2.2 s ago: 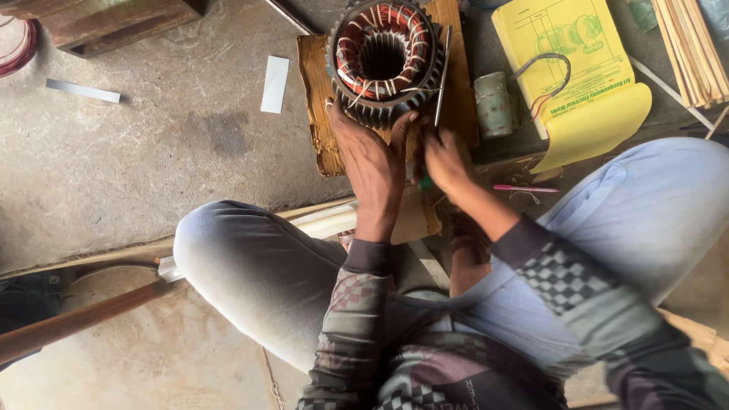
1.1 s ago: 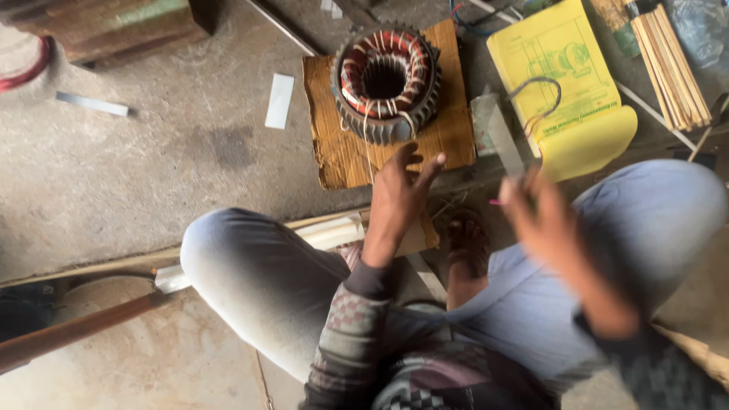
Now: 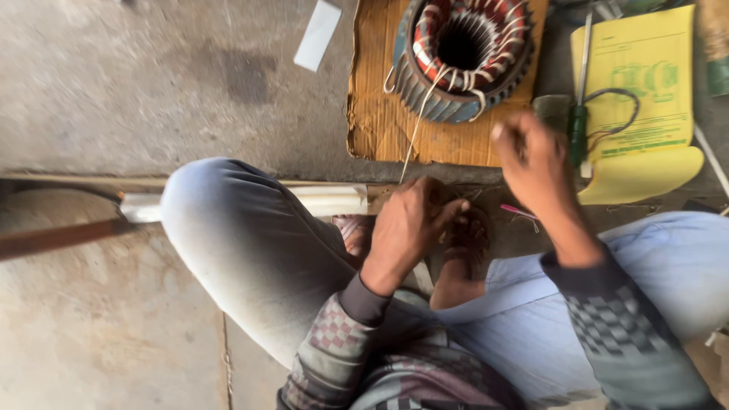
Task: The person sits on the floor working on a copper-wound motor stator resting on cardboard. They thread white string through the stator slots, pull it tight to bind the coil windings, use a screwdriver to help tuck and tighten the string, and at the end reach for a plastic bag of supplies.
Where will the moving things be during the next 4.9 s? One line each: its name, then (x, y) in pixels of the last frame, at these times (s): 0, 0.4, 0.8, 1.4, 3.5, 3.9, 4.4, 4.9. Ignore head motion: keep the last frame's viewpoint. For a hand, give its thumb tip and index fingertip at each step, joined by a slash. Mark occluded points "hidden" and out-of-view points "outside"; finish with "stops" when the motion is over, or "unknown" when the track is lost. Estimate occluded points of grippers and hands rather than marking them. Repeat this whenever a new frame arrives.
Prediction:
white binding string: (419, 120) (419, 120) (419, 120) (419, 120) (419, 120) (432, 72) (442, 80) (486, 61)
left hand: (463, 208)/(439, 194) (466, 249)/(462, 222) (471, 236)/(469, 223) (471, 239)/(464, 230) (504, 124)/(467, 83) (431, 77)/(380, 55) (438, 95)/(429, 105) (514, 64)/(502, 65)
right hand: (492, 138)/(498, 140) (484, 258)/(479, 253) (492, 270)/(493, 263) (502, 275)/(500, 270) (492, 147)/(514, 130) (473, 116)/(503, 98) (485, 104)/(490, 107) (499, 76)/(502, 80)

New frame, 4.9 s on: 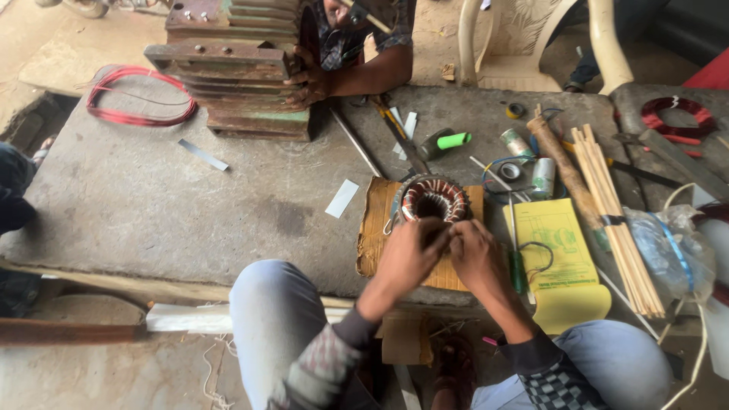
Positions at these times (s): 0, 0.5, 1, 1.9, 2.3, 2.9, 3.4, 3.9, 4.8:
white binding string: (445, 228) (438, 276) (436, 246) (432, 231) (430, 247) (425, 244) (420, 242) (435, 247) (432, 220)
left hand: (452, 230)/(448, 230) (437, 343)/(437, 338) (450, 250)/(422, 245) (453, 163)/(455, 155) (431, 215)/(414, 214) (447, 250)/(401, 224) (432, 245)/(415, 249) (444, 232)/(434, 231) (449, 243)/(449, 238)
right hand: (454, 237)/(457, 239) (452, 273)/(459, 276) (461, 272)/(458, 276) (467, 247)/(462, 260) (473, 251)/(462, 260) (487, 250)/(472, 253) (481, 255)/(468, 253) (483, 256)/(470, 256) (454, 223)/(459, 225)

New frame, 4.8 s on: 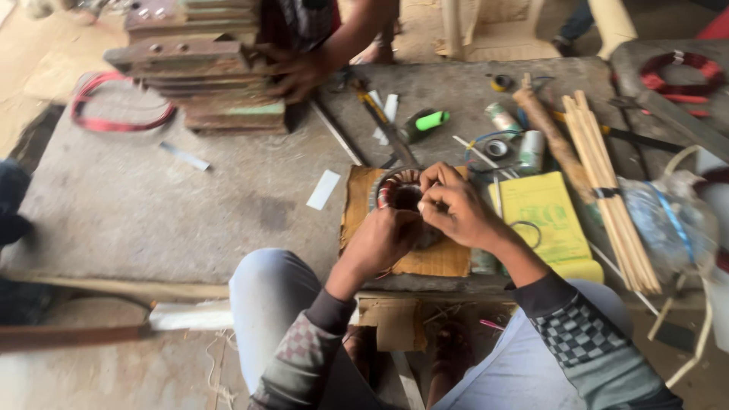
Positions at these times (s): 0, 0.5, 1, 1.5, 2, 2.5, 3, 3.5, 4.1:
white binding string: (419, 205) (400, 201) (408, 215) (412, 210) (419, 211) (427, 216) (428, 235) (421, 224) (408, 212)
left hand: (417, 230)/(419, 225) (394, 197)/(404, 215) (402, 216)/(407, 230) (404, 208)/(407, 223) (408, 205)/(411, 223) (405, 236)/(394, 250) (442, 288)/(441, 277) (408, 259)/(359, 252) (411, 245)/(356, 216)
right hand: (421, 209)/(429, 210) (415, 221)/(403, 199) (416, 221)/(411, 214) (412, 224)/(404, 211) (425, 221)/(418, 213) (453, 201)/(448, 201) (413, 178)/(408, 183) (426, 182)/(422, 183) (425, 194)/(424, 192)

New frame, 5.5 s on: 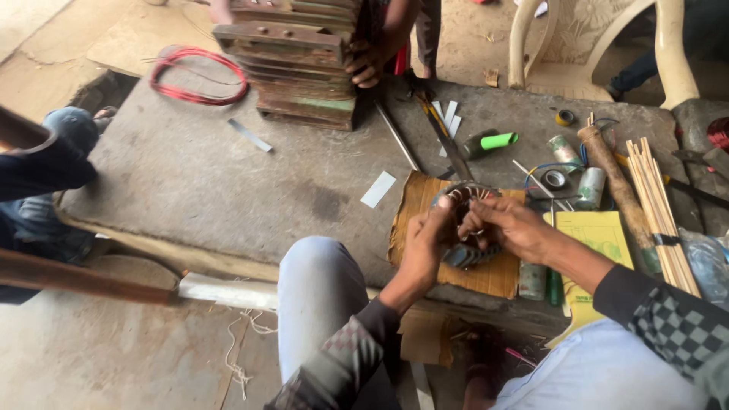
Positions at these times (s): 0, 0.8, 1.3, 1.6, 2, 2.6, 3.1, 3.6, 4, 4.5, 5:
white binding string: (465, 216) (468, 256) (459, 254) (461, 251) (456, 257) (476, 253) (471, 254) (471, 248) (468, 241) (475, 245) (479, 246)
left hand: (443, 204)/(456, 232) (497, 318)/(474, 321) (441, 261)/(434, 231) (466, 275)/(427, 238) (462, 284)/(454, 293) (515, 297)/(491, 310) (506, 323)/(483, 310) (471, 267)/(455, 242) (467, 257)/(466, 248) (477, 257)/(468, 257) (489, 285)/(476, 277)
right hand: (476, 203)/(480, 222) (456, 218)/(474, 234) (460, 214)/(478, 230) (464, 213)/(477, 233) (464, 211)/(477, 232) (456, 217)/(477, 235) (455, 211)/(472, 229) (456, 207)/(467, 228) (456, 206)/(467, 225) (456, 206)/(471, 225) (476, 205)/(487, 211)

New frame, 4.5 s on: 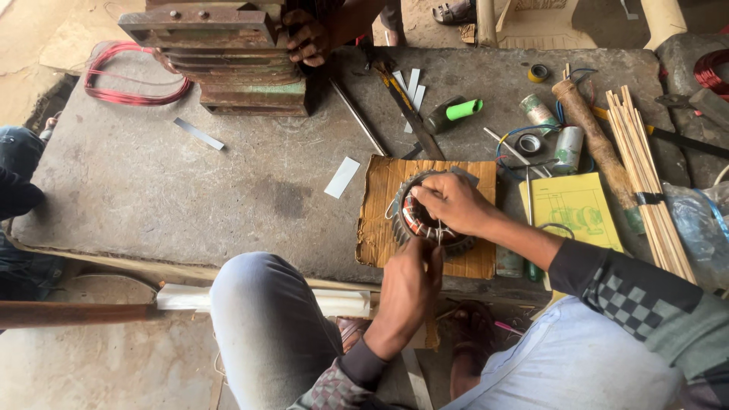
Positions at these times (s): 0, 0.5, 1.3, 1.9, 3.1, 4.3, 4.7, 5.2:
white binding string: (439, 233) (442, 235) (439, 224) (446, 226) (407, 261) (434, 250) (436, 260) (446, 251)
left hand: (440, 248)/(431, 249) (456, 276)/(442, 269) (410, 226)/(423, 240) (417, 248)/(431, 244) (436, 222)/(446, 219) (451, 205)/(425, 215) (443, 201)/(427, 213) (444, 200)/(426, 203)
right hand: (417, 191)/(435, 210) (435, 190)/(448, 196) (429, 192)/(445, 194) (445, 201)/(458, 198) (420, 241)/(447, 247) (430, 260)/(432, 273) (451, 253)/(446, 256) (453, 268)/(457, 271)

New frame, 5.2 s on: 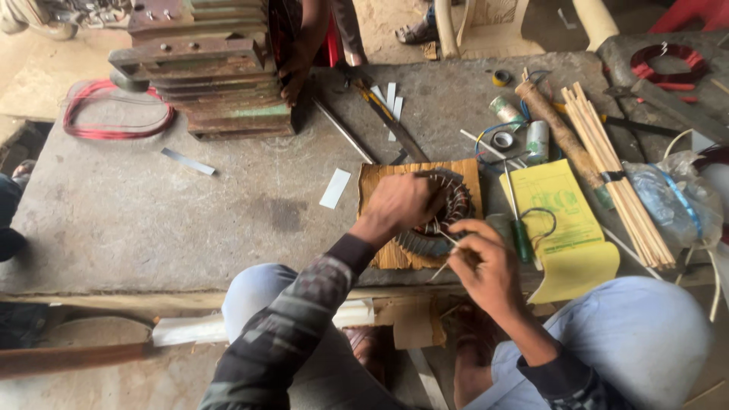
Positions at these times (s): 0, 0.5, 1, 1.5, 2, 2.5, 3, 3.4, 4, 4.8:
white binding string: (449, 240) (444, 246) (449, 200) (444, 208) (439, 219) (439, 218) (443, 224) (446, 210) (442, 209) (437, 217)
left hand: (441, 193)/(424, 200) (448, 213)/(449, 225) (439, 217)/(449, 215) (439, 227)/(430, 222) (436, 254)/(422, 263) (435, 265)/(431, 256) (436, 215)/(448, 217) (449, 224)/(444, 225) (449, 228)/(425, 229) (432, 261)/(430, 252)
right hand: (458, 255)/(462, 257) (447, 276)/(444, 289) (455, 178)/(454, 193) (450, 192)/(459, 200) (435, 173)/(450, 178) (431, 171)/(444, 168) (446, 255)/(473, 253) (442, 187)/(460, 204) (440, 194)/(467, 196) (435, 165)/(447, 175)

